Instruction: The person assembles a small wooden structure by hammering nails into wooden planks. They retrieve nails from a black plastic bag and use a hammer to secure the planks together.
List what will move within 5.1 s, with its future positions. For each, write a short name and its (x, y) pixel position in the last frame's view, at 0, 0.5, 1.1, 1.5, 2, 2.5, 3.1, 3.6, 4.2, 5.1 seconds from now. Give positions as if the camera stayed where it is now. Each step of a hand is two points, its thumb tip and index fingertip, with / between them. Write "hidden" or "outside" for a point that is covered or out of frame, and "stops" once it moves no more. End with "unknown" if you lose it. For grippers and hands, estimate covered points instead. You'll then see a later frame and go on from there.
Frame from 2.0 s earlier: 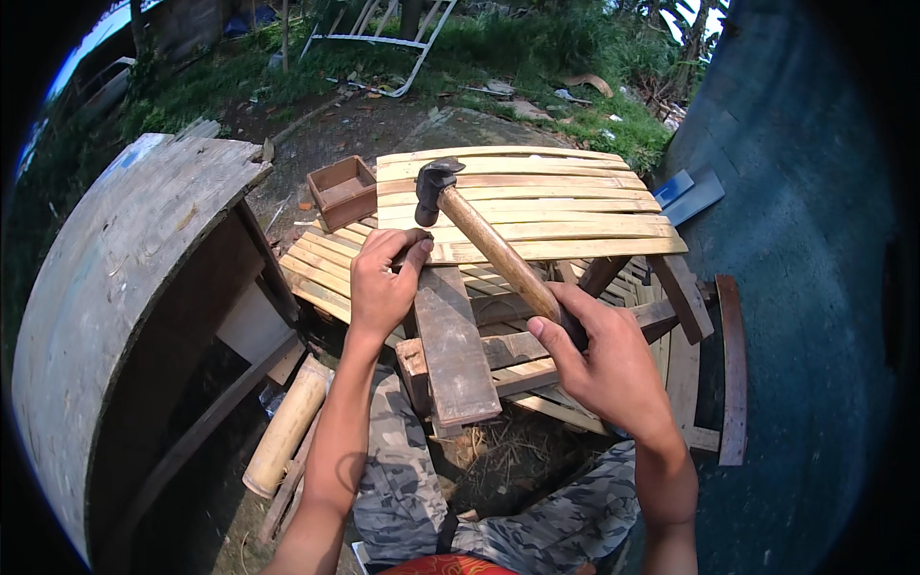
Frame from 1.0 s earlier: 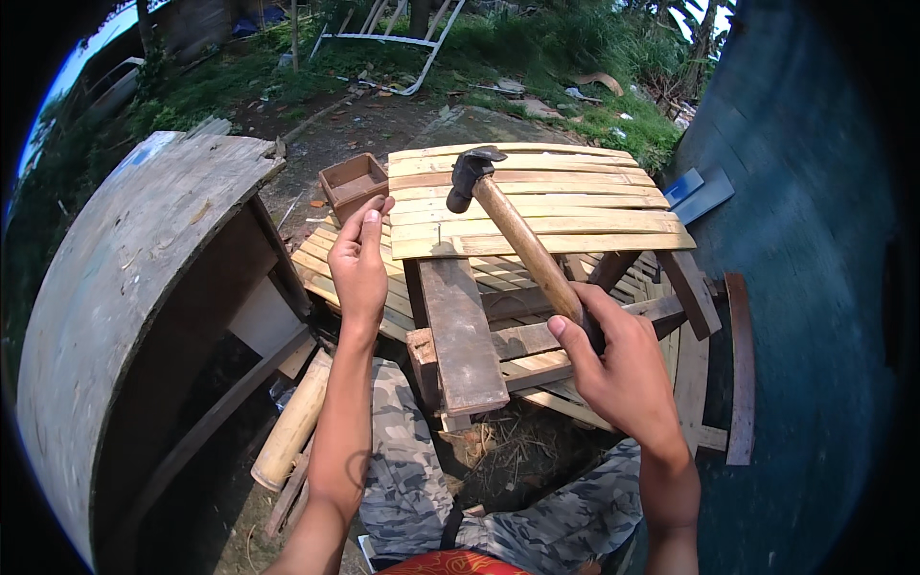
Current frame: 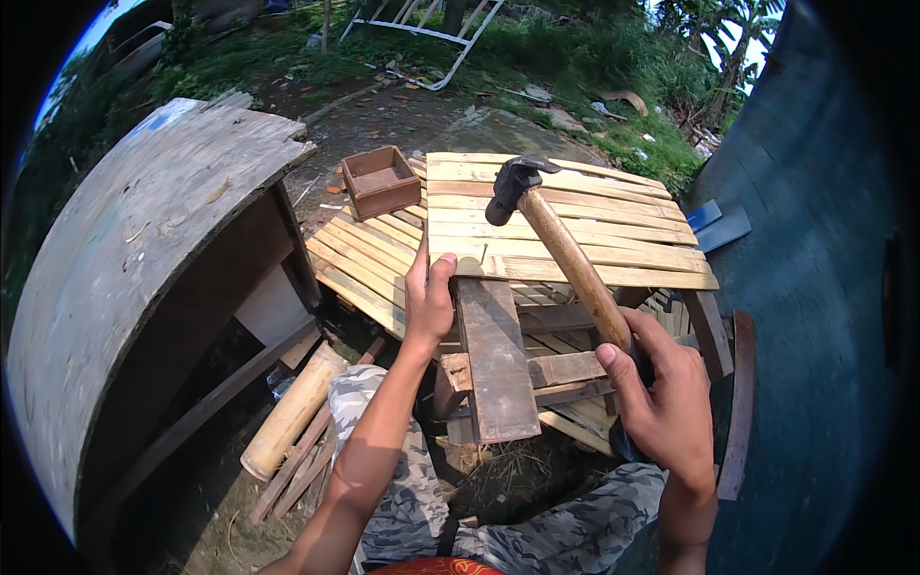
claw hammer with wooden handle: (563, 252) (604, 197) (545, 271) (541, 270) (557, 279) (550, 275) (638, 209) (628, 195) (546, 215) (647, 151)
right hand: (609, 349)/(615, 318) (630, 325)/(638, 297) (582, 355)/(590, 325) (578, 352)/(588, 337) (574, 362)/(582, 343) (586, 358)/(594, 337) (647, 302)/(648, 304) (650, 300)/(660, 293) (594, 328)/(613, 306) (641, 297)/(651, 278)

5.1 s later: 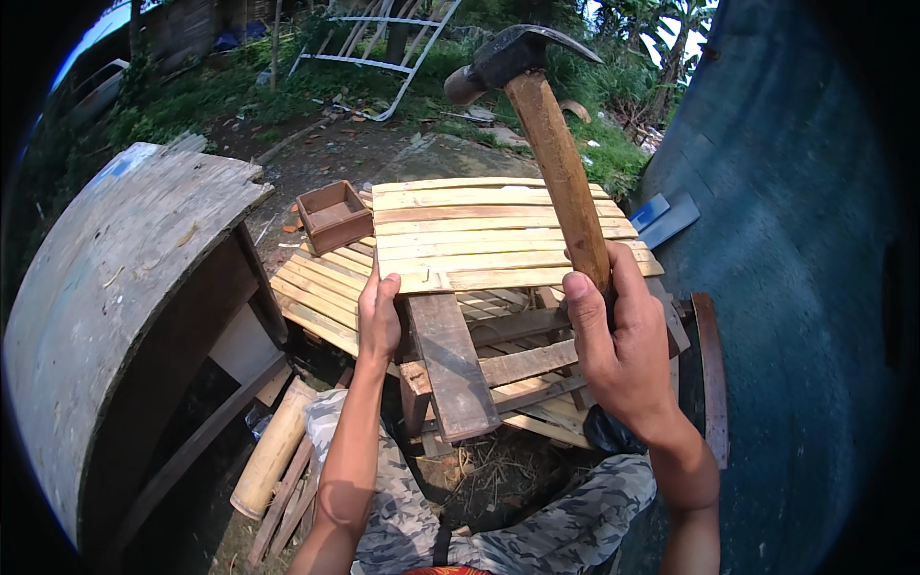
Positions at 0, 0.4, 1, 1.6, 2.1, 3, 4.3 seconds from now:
claw hammer with wooden handle: (558, 158) (583, 146) (576, 197) (494, 286) (503, 287) (497, 295) (477, 296)
right hand: (568, 284)/(577, 268) (602, 262)/(601, 259) (557, 290)/(567, 282) (529, 346)/(548, 340) (538, 347)/(552, 347) (530, 350)/(547, 349) (526, 335)/(547, 339)

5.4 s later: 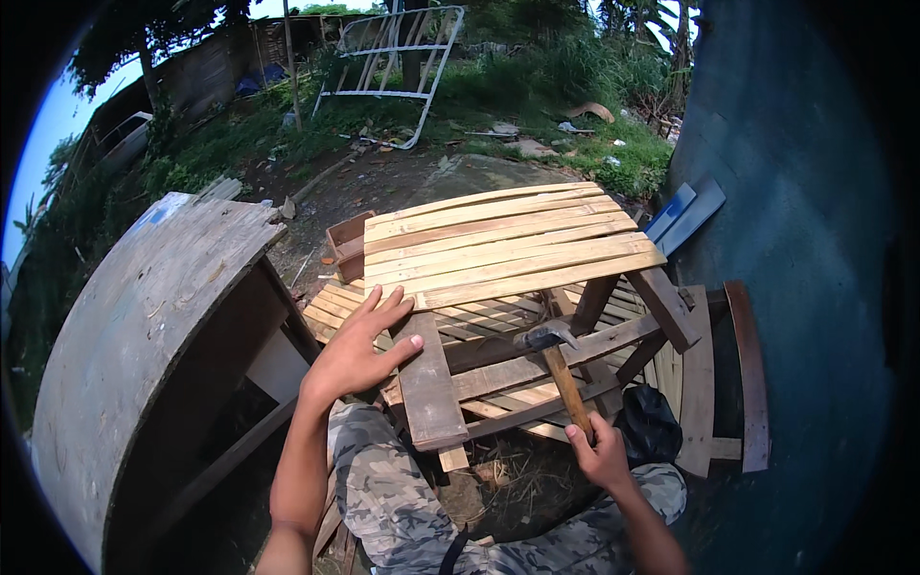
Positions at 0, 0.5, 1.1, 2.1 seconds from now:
claw hammer with wooden handle: (563, 378) (541, 388) (536, 388) (613, 379)
left hand: (411, 338)/(405, 298) (484, 308)/(487, 252) (511, 272)/(509, 249) (516, 312)/(525, 277)
right hand: (567, 427)/(580, 436) (540, 427)/(549, 432) (536, 428)/(541, 431) (587, 419)/(583, 434)

